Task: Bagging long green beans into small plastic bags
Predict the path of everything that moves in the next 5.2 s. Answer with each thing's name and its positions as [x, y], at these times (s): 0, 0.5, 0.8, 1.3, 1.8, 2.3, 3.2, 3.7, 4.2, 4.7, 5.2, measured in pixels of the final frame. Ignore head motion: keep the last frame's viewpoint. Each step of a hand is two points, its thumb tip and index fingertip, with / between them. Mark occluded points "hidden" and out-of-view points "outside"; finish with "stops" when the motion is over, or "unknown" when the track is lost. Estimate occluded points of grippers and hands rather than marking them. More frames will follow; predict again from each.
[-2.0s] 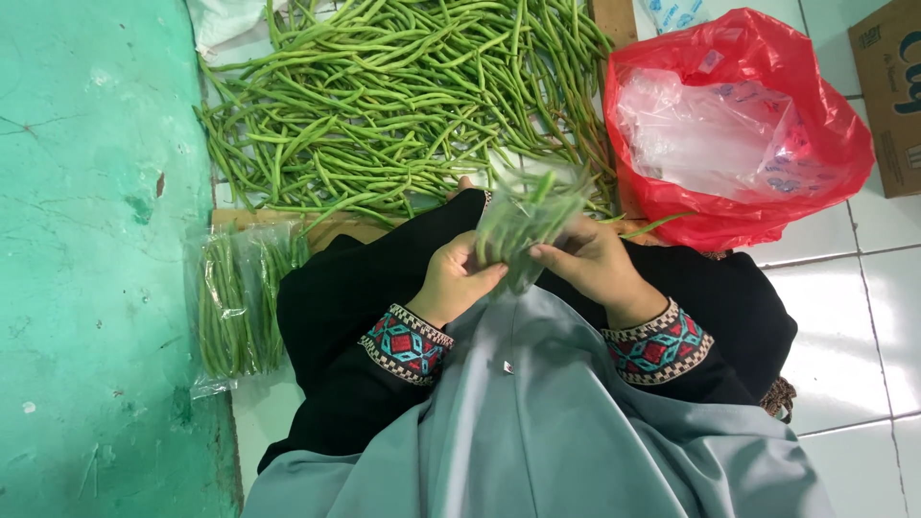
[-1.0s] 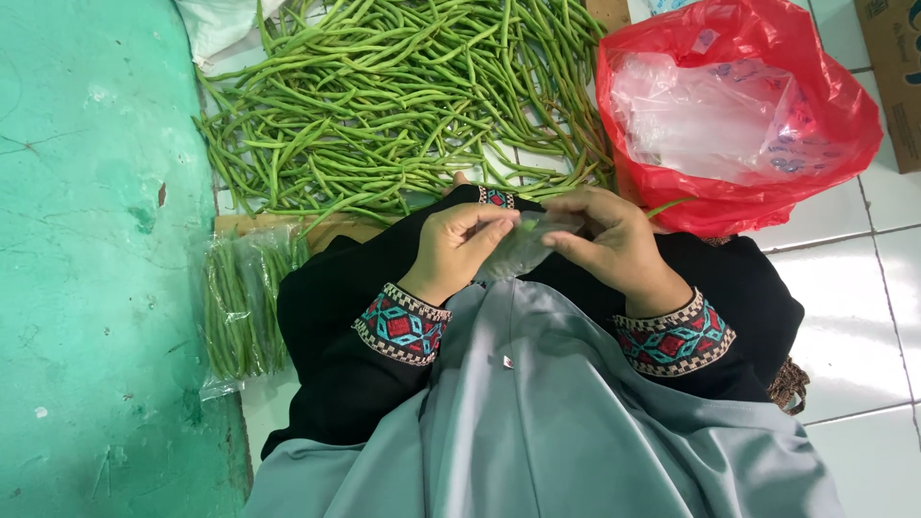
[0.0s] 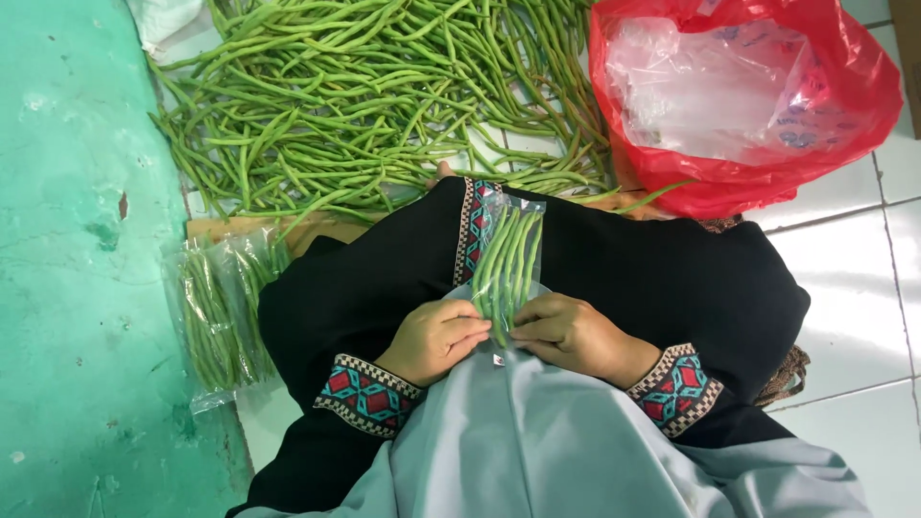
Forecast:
clear bag filled with green beans: [507, 269] [503, 278] [497, 293] [313, 288] [239, 305] [237, 314] [234, 309] [247, 311] [238, 313] stops
left hand: [488, 336]/[491, 329] [494, 327]/[500, 324] [490, 356]/[494, 350] [272, 388]/[280, 380] [225, 390]/[233, 393] [217, 376]/[223, 374] [270, 374]/[247, 361] [295, 384]/[265, 384] [311, 392]/[293, 380] [385, 301]/[373, 277] [388, 306]/[379, 288]
right hand: [519, 343]/[514, 336] [569, 284]/[552, 264] [536, 254]/[523, 247] [348, 244]/[355, 192] [260, 265]/[242, 229] [269, 287]/[242, 270] [156, 296]/[162, 291] [263, 264]/[244, 230] [358, 235]/[351, 216] [479, 232]/[497, 212] [481, 244]/[514, 230]

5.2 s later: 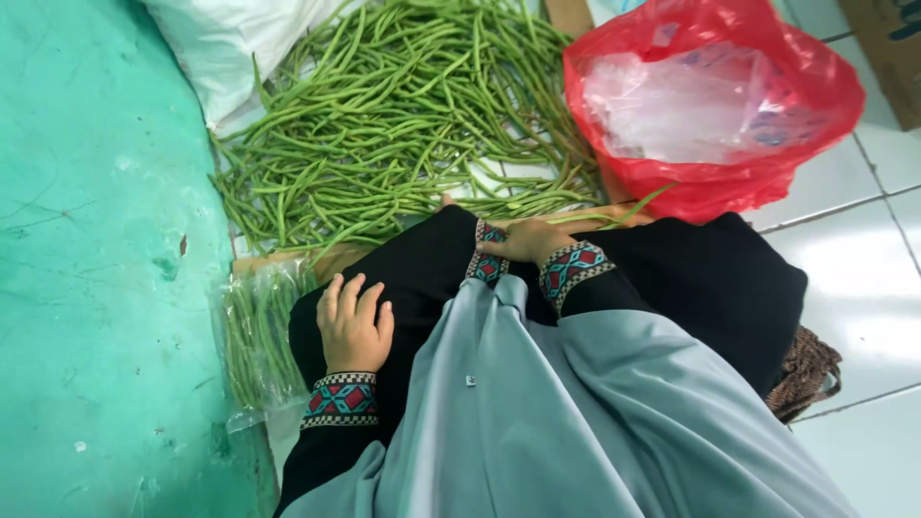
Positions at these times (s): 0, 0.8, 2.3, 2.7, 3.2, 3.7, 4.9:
single long green bean: [640, 204] [640, 204] [647, 223] [586, 169] hidden hidden hidden
left hand: [389, 302]/[381, 286] [471, 264]/[471, 256] [513, 246]/[510, 242] [493, 217]/[496, 212] [554, 201]/[555, 193] [603, 186]/[609, 177] [501, 243]/[481, 211]
right hand: [476, 247]/[510, 238] [495, 286]/[517, 274] [575, 225]/[577, 222] [507, 198]/[511, 187] [623, 163]/[625, 142] [631, 166]/[632, 141] [548, 208]/[550, 206]

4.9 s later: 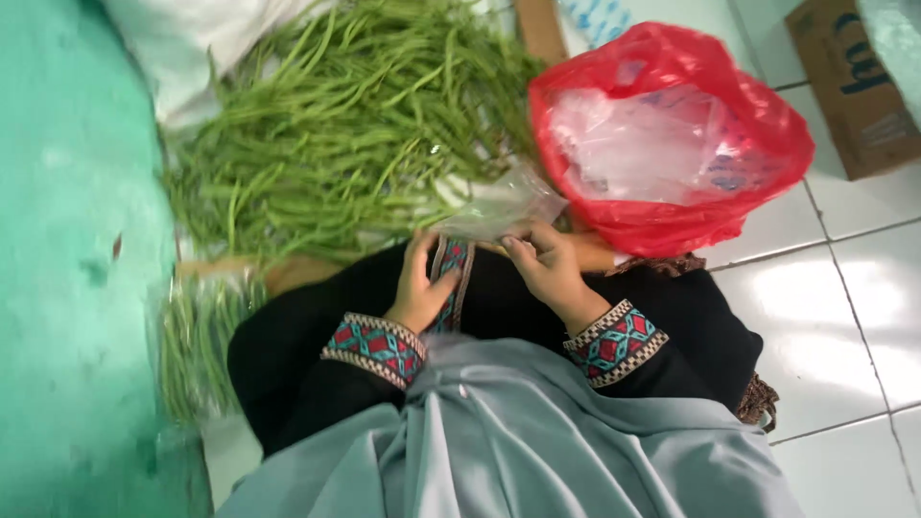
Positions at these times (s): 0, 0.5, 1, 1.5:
small empty clear plastic bag: [501, 209] [471, 278] [466, 296] [522, 276]
left hand: [456, 267]/[438, 232] [439, 288]/[438, 279] [473, 299]/[469, 300] [438, 299]/[437, 297]
right hand: [504, 238]/[505, 235] [497, 276]/[494, 273] [493, 298]/[500, 287] [593, 235]/[602, 239]

